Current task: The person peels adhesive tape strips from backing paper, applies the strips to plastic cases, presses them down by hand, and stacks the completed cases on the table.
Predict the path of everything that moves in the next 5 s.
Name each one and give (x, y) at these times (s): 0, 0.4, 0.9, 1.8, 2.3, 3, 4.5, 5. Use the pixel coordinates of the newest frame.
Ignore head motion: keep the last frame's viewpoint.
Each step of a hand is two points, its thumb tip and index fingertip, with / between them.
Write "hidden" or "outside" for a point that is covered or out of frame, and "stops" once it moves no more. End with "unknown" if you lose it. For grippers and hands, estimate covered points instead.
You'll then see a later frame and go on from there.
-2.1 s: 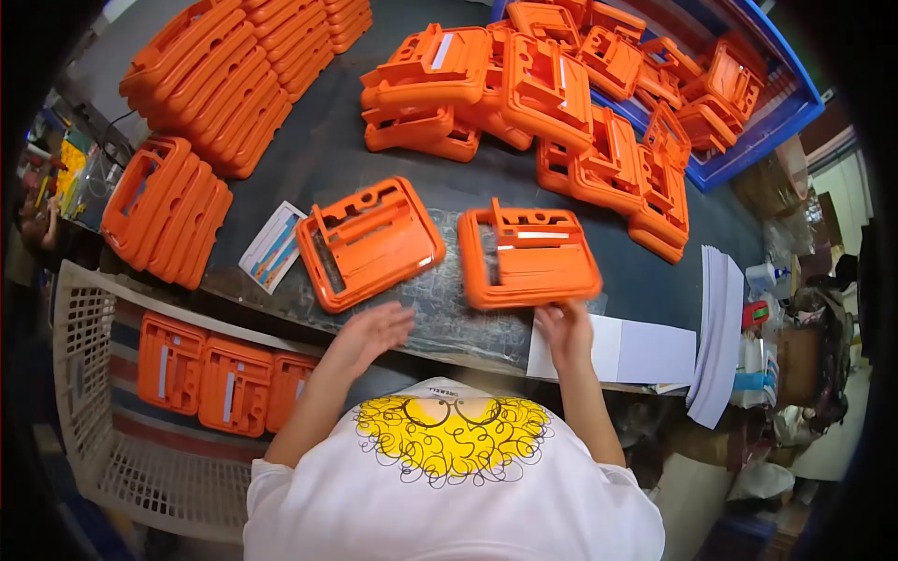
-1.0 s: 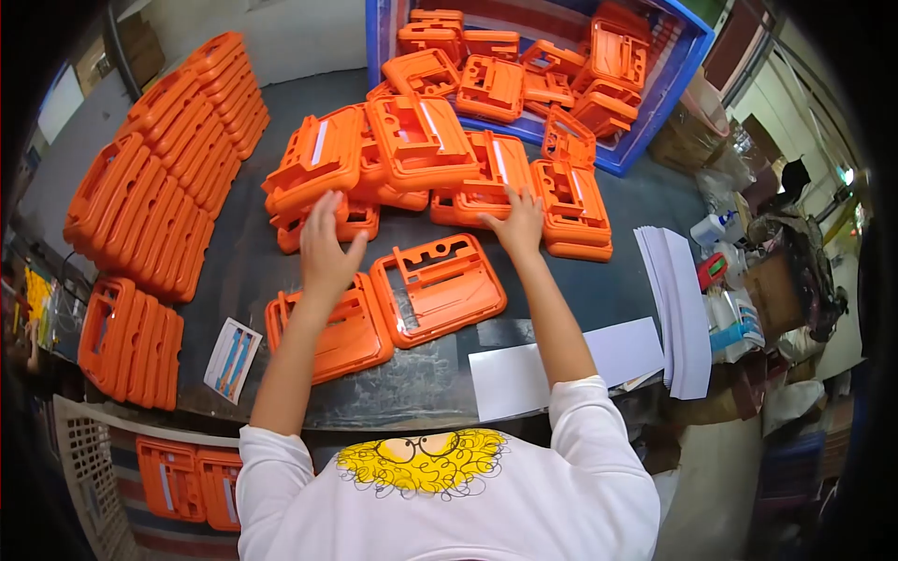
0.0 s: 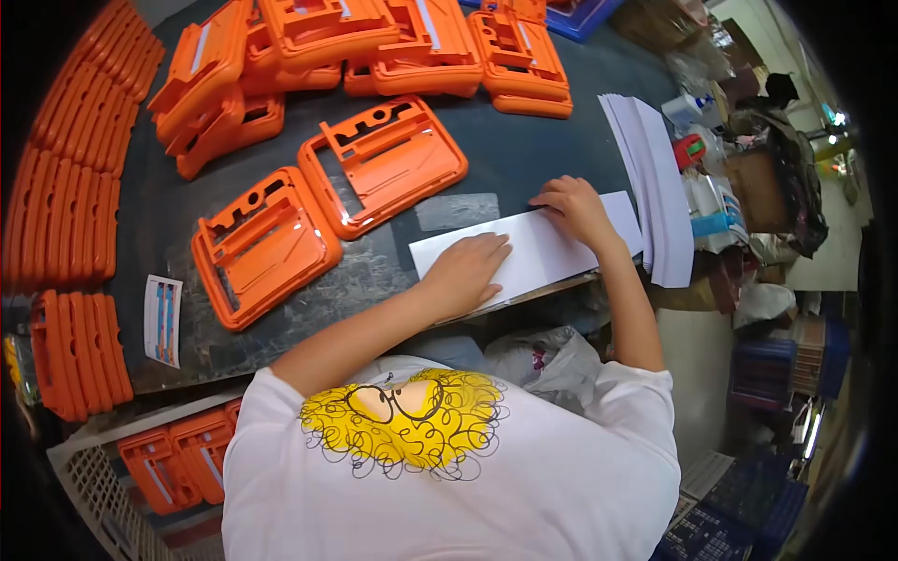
white adhesive tape strip: hidden hidden (549, 233) (640, 253) (502, 199) (358, 166) (375, 141) (377, 143)
white adhesive tape strip: hidden hidden (556, 237) (642, 259) (502, 199) (346, 171) (274, 176) (329, 170)
white adhesive tape strip: hidden hidden (564, 237) (643, 264) (502, 199) (334, 175) (269, 167) (330, 164)
left hand: (498, 288)/(509, 246) (523, 281)/(528, 232) (522, 281)/(528, 232) (522, 281)/(529, 234) (474, 232)/(467, 220) (359, 207)/(357, 198) (326, 196)/(296, 166) (359, 210)/(300, 166)
right hand: (550, 211)/(538, 204) (545, 217)/(535, 214) (558, 217)/(559, 213) (670, 256)/(672, 252) (546, 184)/(546, 176) (411, 122)/(413, 129) (380, 154)/(376, 159) (380, 157)/(375, 160)

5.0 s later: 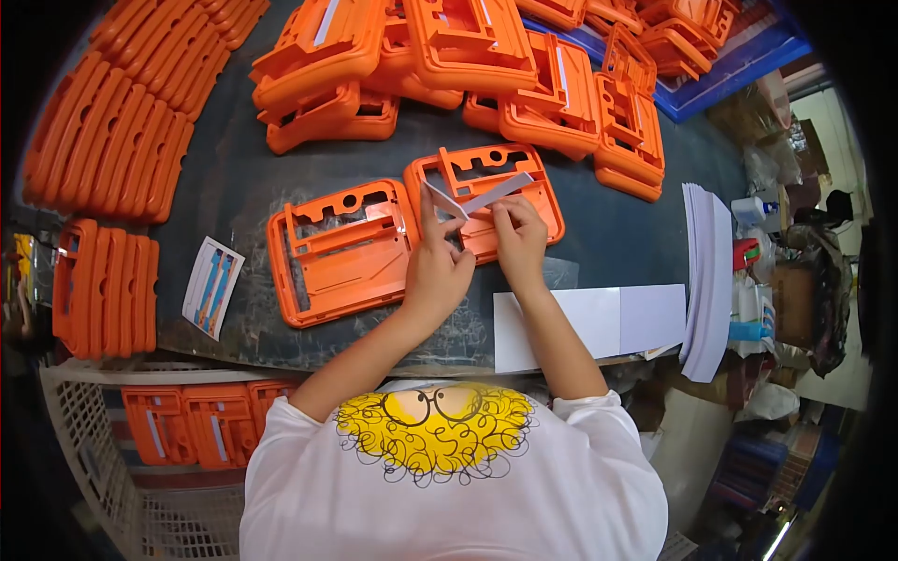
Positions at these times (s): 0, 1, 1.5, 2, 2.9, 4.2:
orange plastic case: (484, 201) (484, 201) (484, 201) (484, 201) (484, 201) (523, 210)
orange plastic case: (344, 251) (344, 251) (344, 251) (344, 251) (344, 251) (406, 252)
white adhesive tape strip: (498, 192) (494, 197) (505, 192) (515, 196) (510, 201) (540, 214)
white adhesive tape strip: (445, 203) (440, 200) (463, 203) (458, 202) (457, 203) (377, 221)
white adhesive tape strip: (448, 198) (441, 193) (465, 195) (460, 194) (460, 195) (383, 214)
left hand: (463, 252)/(417, 190) (464, 251)/(413, 189) (466, 248)/(432, 186) (465, 248)/(430, 191) (463, 247)/(428, 190) (372, 245)/(372, 193)
right hand: (496, 207)/(489, 206) (497, 208)/(491, 209) (498, 210)/(498, 211) (549, 188)/(555, 193) (542, 191)/(549, 194) (560, 198)/(563, 177)

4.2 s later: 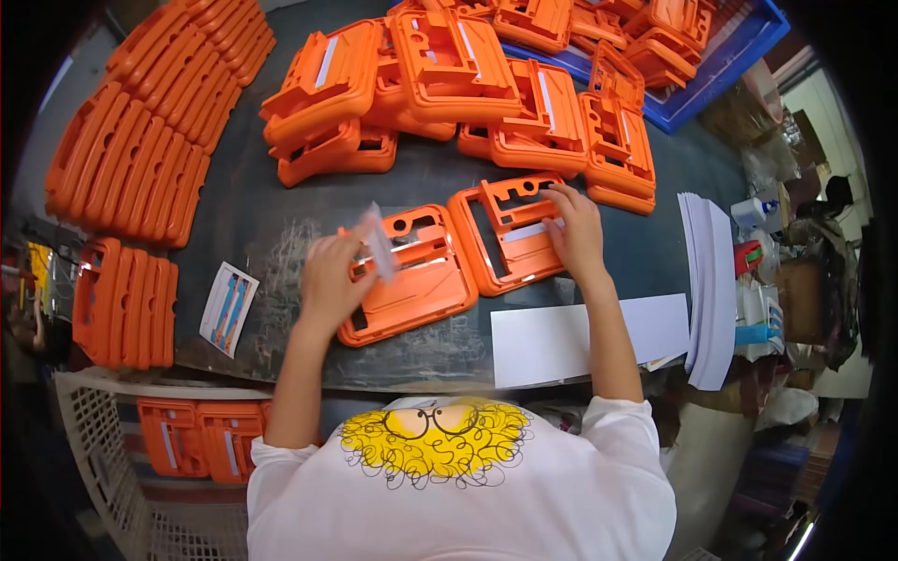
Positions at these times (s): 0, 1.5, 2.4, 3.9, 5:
white adhesive tape strip: (376, 245) (404, 273) (393, 269) (407, 270) (411, 272)
white adhesive tape strip: (382, 240) (393, 272) (339, 266) (374, 277) (374, 277)
left hand: (373, 268)/(371, 220) (375, 314)/(371, 311) (351, 307)/(326, 271) (363, 314)/(345, 280) (367, 315)/(347, 282)
right hand: (548, 217)/(548, 196) (407, 292)/(411, 291) (388, 285)/(389, 281) (436, 257)/(447, 257) (447, 262)/(456, 261)

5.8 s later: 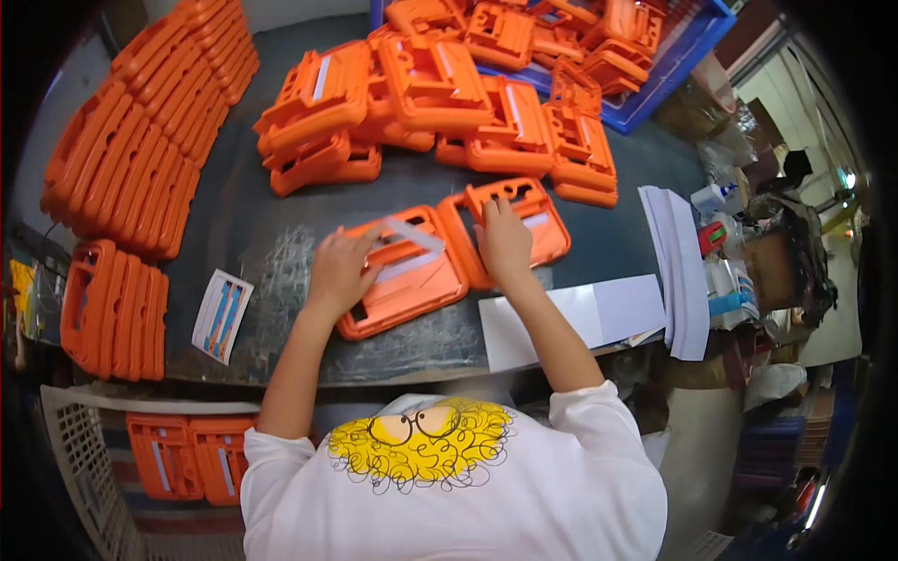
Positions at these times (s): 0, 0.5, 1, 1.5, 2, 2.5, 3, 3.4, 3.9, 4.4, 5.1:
orange plastic case: (508, 230) (584, 208) (594, 149) (582, 147) stops
orange plastic case: (397, 272) (387, 271) (536, 112) (538, 123) (538, 123) (538, 123) (538, 123) (538, 123) (538, 123) (509, 144) (534, 102)
orange plastic case: (577, 88) (577, 88) (577, 88) (576, 89) (571, 90) (576, 90) (569, 73) (583, 35) (399, 234) (389, 295) (414, 275)
white adhesive tape strip: (414, 234) (392, 276) (557, 31) (527, 112) (309, 210) (342, 253) (357, 249) (356, 243) (196, 258) (256, 280) (296, 229)
left hand: (378, 265)/(380, 222) (373, 278)/(371, 243) (537, 90)/(525, 46) (541, 151)/(528, 97) (370, 250)/(331, 218) (383, 288)/(350, 253) (396, 283)/(366, 248) (395, 278)/(367, 243) (300, 264)/(244, 226) (327, 291)/(282, 275) (365, 262)/(323, 237)
right hand: (472, 234)/(490, 206) (599, 202)/(606, 201) (581, 141)/(580, 135) (561, 81)/(566, 91) (568, 51)/(567, 53) (543, 105)/(546, 99) (571, 56)/(570, 49) (613, 7)/outside (502, 153)/(504, 133) (507, 171)/(523, 171) (543, 93)/(557, 97)

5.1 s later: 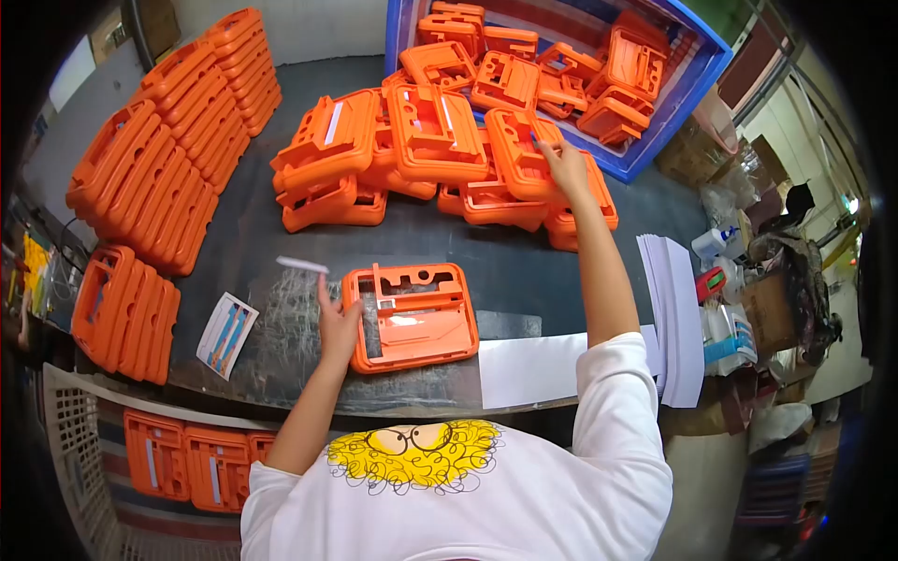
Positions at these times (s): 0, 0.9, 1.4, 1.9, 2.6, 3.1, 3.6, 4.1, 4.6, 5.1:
orange plastic case: (410, 317) (395, 316) (389, 315) stops
white adhesive tape strip: (302, 265) (414, 332) (446, 305) (407, 307) stops
left hand: (362, 301)/(326, 274) (380, 363)/(384, 336) (380, 373)/(371, 358) (383, 369)/(367, 337) stops
right hand: (538, 145)/(553, 149) (410, 339)/(413, 336) (430, 310)/(436, 308) (393, 322)/(401, 324) (390, 324)/(400, 327) (390, 324)/(399, 325) (394, 324)/(401, 323) (439, 291)/(442, 287) (427, 293)/(433, 291) (434, 287)/(441, 290)

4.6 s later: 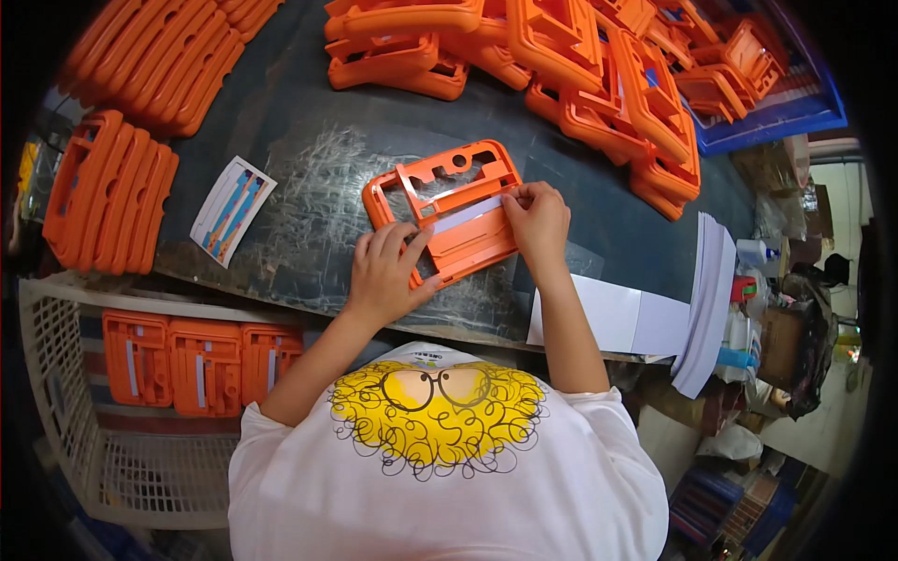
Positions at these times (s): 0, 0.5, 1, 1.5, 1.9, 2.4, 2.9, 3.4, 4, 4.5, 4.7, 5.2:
orange plastic case: (449, 213) (451, 212) (450, 212) (449, 212) (450, 210) (450, 210) (450, 228) (640, 196) (692, 179) (699, 184) stops
left hand: (434, 281)/(428, 232) (435, 279)/(427, 230) (436, 279)/(426, 230) (436, 280)/(425, 231) (436, 278)/(427, 230) (429, 273)/(419, 228) (444, 231)/(429, 222) (592, 302)/(632, 261) (535, 310)/(552, 288) (532, 300)/(541, 277) (514, 304)/(508, 295) (394, 355)/(390, 349)
right hand: (505, 199)/(512, 198) (514, 193)/(518, 199) (512, 194)/(518, 198) (525, 192)/(534, 182) (475, 243)/(473, 220) (539, 208)/(547, 189) (483, 300)/(498, 282) (697, 273)/(695, 262) (727, 210)/(727, 207) (717, 187)/(724, 184) (704, 195)/(703, 190) (601, 241)/(602, 238)

